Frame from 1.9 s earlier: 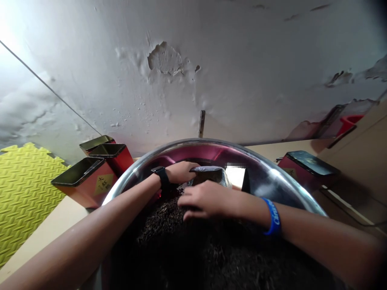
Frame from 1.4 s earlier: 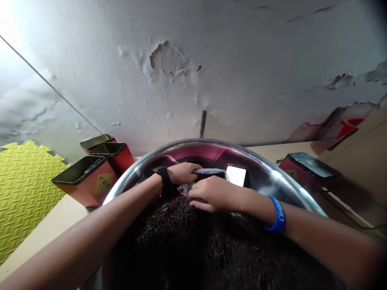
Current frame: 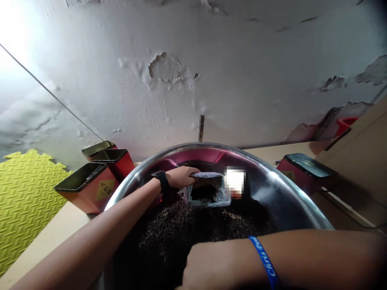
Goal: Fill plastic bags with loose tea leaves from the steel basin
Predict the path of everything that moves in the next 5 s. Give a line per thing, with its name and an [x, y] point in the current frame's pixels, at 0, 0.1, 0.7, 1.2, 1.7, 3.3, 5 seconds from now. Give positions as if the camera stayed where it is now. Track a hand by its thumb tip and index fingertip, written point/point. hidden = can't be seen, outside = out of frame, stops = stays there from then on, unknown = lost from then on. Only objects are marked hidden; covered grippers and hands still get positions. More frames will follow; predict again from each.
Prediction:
right hand: outside outside/[182, 285] [200, 196]/[199, 193] [191, 196]/[197, 196] [198, 197]/[197, 196] outside/[180, 253] [191, 206]/[194, 205]

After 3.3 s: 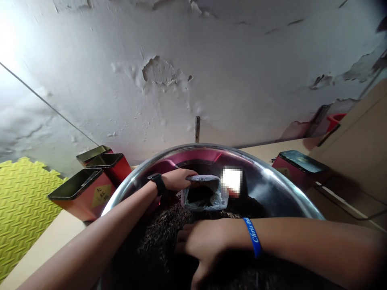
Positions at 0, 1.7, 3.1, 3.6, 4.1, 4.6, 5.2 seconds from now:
right hand: outside/[179, 256] [188, 207]/[191, 207] [193, 205]/[194, 204] [194, 267]/[192, 253] [181, 231]/[190, 227] unknown

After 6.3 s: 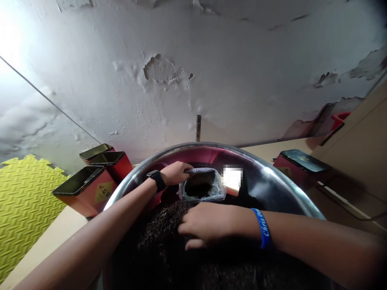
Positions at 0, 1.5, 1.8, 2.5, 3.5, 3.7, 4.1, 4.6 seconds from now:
right hand: [187, 246]/[189, 233] [185, 201]/[188, 199] [189, 243]/[191, 238] [181, 237]/[190, 231] [191, 238]/[191, 228] [191, 256]/[193, 235] [188, 256]/[194, 246] [193, 196]/[196, 196]

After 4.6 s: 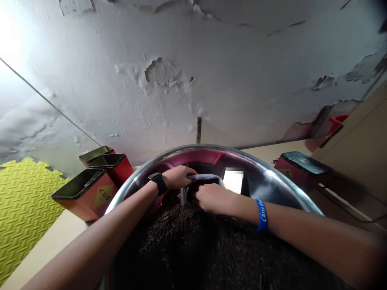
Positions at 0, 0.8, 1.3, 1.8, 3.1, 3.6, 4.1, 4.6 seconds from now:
right hand: [195, 199]/[198, 199] [200, 287]/[199, 254] [184, 252]/[188, 235] [187, 212]/[190, 205] [187, 220]/[191, 215] [187, 225]/[193, 220] [191, 236]/[195, 229] [198, 247]/[198, 240]

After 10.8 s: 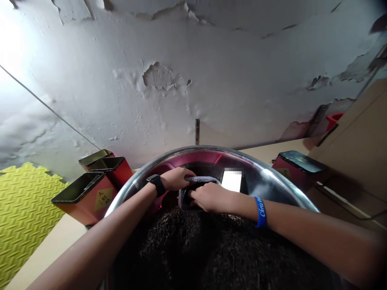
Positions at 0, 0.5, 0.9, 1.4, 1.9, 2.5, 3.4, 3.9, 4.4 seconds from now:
right hand: [193, 203]/[195, 199] [195, 210]/[190, 207] [190, 243]/[187, 237] outside/[196, 266] outside/[199, 276] outside/[201, 281] outside/[196, 279] [184, 226]/[190, 216] [197, 204]/[190, 200]

